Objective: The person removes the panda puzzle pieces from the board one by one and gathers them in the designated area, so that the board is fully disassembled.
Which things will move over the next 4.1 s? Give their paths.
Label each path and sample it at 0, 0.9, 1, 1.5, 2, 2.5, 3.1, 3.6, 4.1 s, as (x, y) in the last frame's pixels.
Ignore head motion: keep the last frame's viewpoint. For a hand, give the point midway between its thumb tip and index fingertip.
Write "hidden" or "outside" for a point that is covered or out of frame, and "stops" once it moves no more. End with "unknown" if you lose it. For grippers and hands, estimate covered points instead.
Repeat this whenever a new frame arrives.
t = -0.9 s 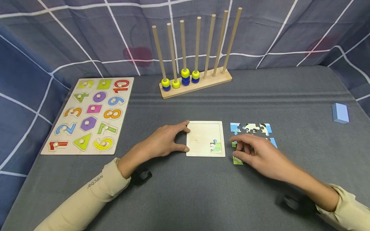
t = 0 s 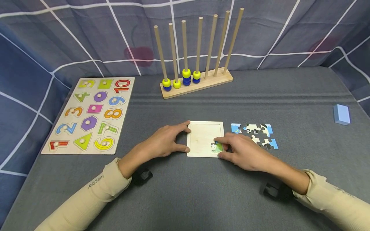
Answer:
green panda puzzle corner piece: (217, 148) (217, 149) (217, 149) (221, 146) (243, 151) (269, 157) (276, 161) (276, 161) hidden
right hand: (216, 150) (218, 147) (219, 147) (223, 144) (243, 146) (269, 153) (277, 158) (274, 159) unknown

